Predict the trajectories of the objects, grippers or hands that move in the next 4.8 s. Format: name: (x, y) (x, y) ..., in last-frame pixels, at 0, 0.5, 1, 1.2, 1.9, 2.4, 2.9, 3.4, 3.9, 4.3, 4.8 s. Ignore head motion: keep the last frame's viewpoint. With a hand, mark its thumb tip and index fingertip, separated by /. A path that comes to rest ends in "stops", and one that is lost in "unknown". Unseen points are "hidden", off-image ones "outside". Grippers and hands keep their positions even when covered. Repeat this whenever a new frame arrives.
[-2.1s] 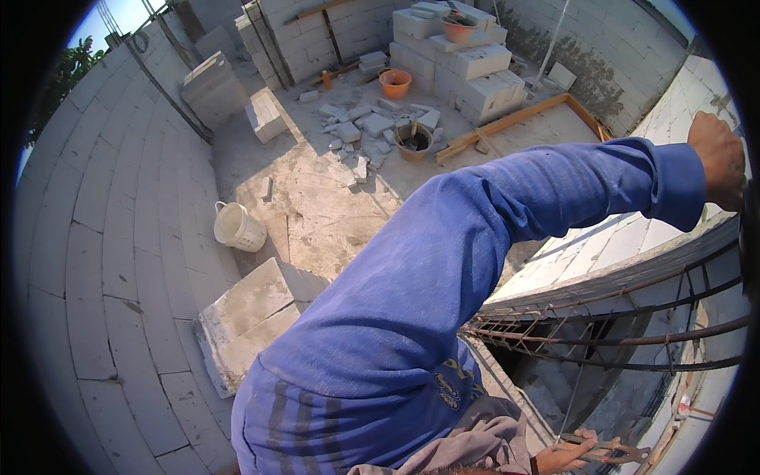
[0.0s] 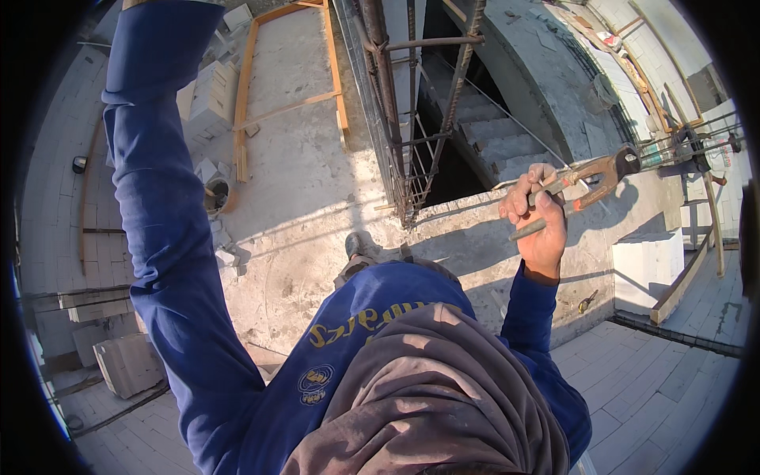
metal pincers with orange handles: (587, 184) (575, 165) (567, 154) (610, 132) hidden hidden hidden hidden outside hidden hidden
right hand: (543, 205)/(530, 186) (503, 234)/(502, 237) (564, 177)/(567, 163) (605, 141)/(607, 120) unknown

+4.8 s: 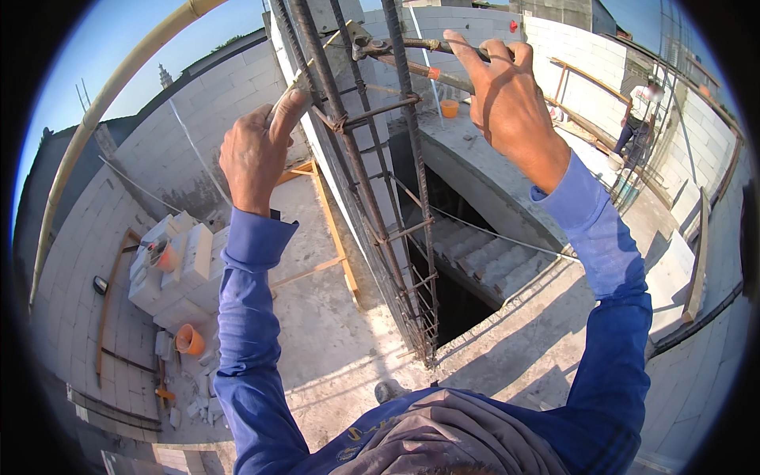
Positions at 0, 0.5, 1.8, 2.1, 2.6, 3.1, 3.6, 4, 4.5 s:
metal pincers with orange handles: (420, 58) (425, 53) (423, 47) (432, 59) (427, 58) (443, 43) (446, 55) (437, 68) (416, 85)
short flat wooden strip: (324, 59) (320, 66) (313, 72) (316, 66) (322, 60) (315, 65) (322, 66) (323, 70) (324, 74)
left hand: (297, 97)/(282, 130) (301, 97)/(285, 136) (293, 94)/(273, 116) (290, 82)/(267, 102) (301, 83)/(277, 98) (301, 83)/(277, 106) (310, 95)/(290, 118) (311, 99)/(292, 129) (308, 99)/(291, 131)
right hand: (489, 90)/(456, 35) (491, 66)/(458, 34) (483, 72)/(456, 34) (478, 95)/(456, 60) (496, 104)/(462, 44) (508, 71)/(471, 23) (480, 88)/(471, 65) (453, 120)/(456, 103) (432, 116)/(440, 143)

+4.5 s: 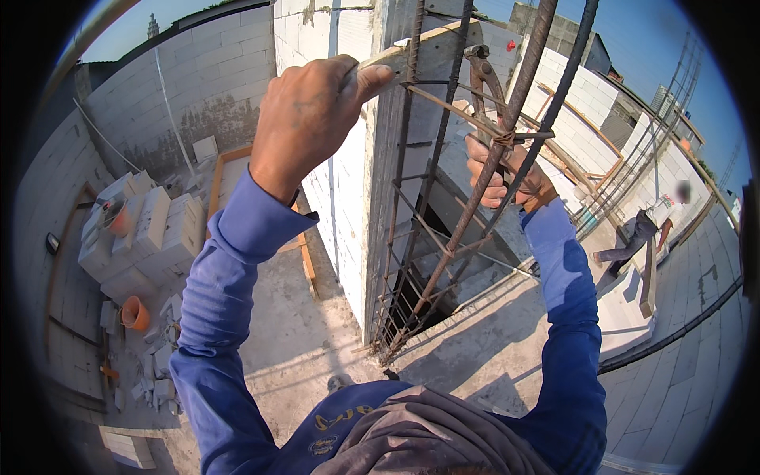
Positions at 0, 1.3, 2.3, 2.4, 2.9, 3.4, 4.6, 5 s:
metal pincers with orange handles: (487, 100) (530, 182) (545, 193) (560, 202) (533, 219) (476, 308) (400, 432) (404, 457)
short flat wooden strip: (411, 55) (361, 72) (269, 244) (275, 298) (300, 427) (306, 426) (252, 341) hidden
left hand: (388, 76)/(342, 104) (353, 106)/(353, 129) (284, 275)/(300, 271) (289, 316)/(298, 318) (313, 422)/(314, 428) (309, 426)/(318, 434) (250, 347)/(232, 350) (291, 399)/(286, 388)
right hand: (497, 135)/(491, 161) (497, 204)/(485, 197) (494, 208)/(498, 202) (512, 210)/(519, 198) (509, 212)/(514, 201) (469, 318)/(469, 319) (393, 440)/(398, 442) (395, 461)/(394, 471)

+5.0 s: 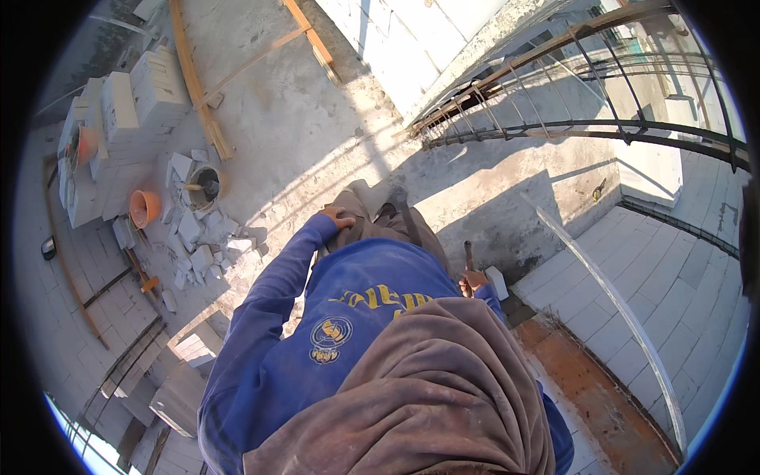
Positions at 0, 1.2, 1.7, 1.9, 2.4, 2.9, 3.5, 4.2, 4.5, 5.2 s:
metal pincers with orange handles: (469, 264) (390, 261) (370, 250) (338, 222) (283, 215) (272, 192) (343, 136) (385, 123) (386, 119) (392, 130)
left hand: (348, 218)/(337, 203) (432, 32)/(439, 25) (282, 173)/(289, 159) (253, 141)/(260, 141) (243, 125)/(246, 123) (224, 114)/(225, 116) (335, 136)/(337, 137) (320, 143)/(334, 145) (319, 138)/(333, 140) (326, 141)/(339, 142)
right hand: (460, 268)/(461, 280) (376, 267)/(380, 264) (355, 249)/(357, 255) (310, 219)/(326, 229) (263, 214)/(280, 211) (255, 204)/(267, 203) (333, 132)/(332, 133) (377, 118)/(384, 121) (379, 116)/(390, 117) (382, 123)/(382, 126)

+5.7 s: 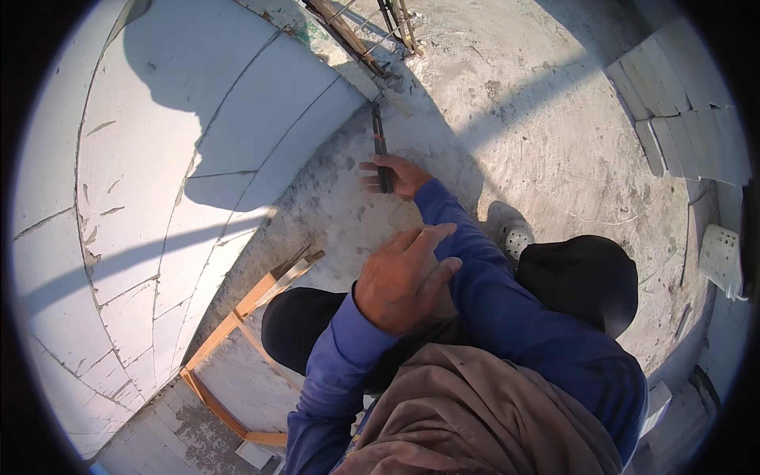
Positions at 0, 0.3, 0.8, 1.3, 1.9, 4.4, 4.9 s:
left hand: (453, 266)/(449, 229) (463, 250)/(456, 214) (466, 252)/(456, 218) (460, 255)/(451, 220) (453, 234)/(442, 198) outside outside
right hand: (376, 156)/(370, 157) (388, 164)/(396, 153) (363, 161)/(355, 157) (364, 157)/(354, 153) (365, 160)/(370, 151) (376, 155)/(377, 144) (373, 155)/(371, 157)

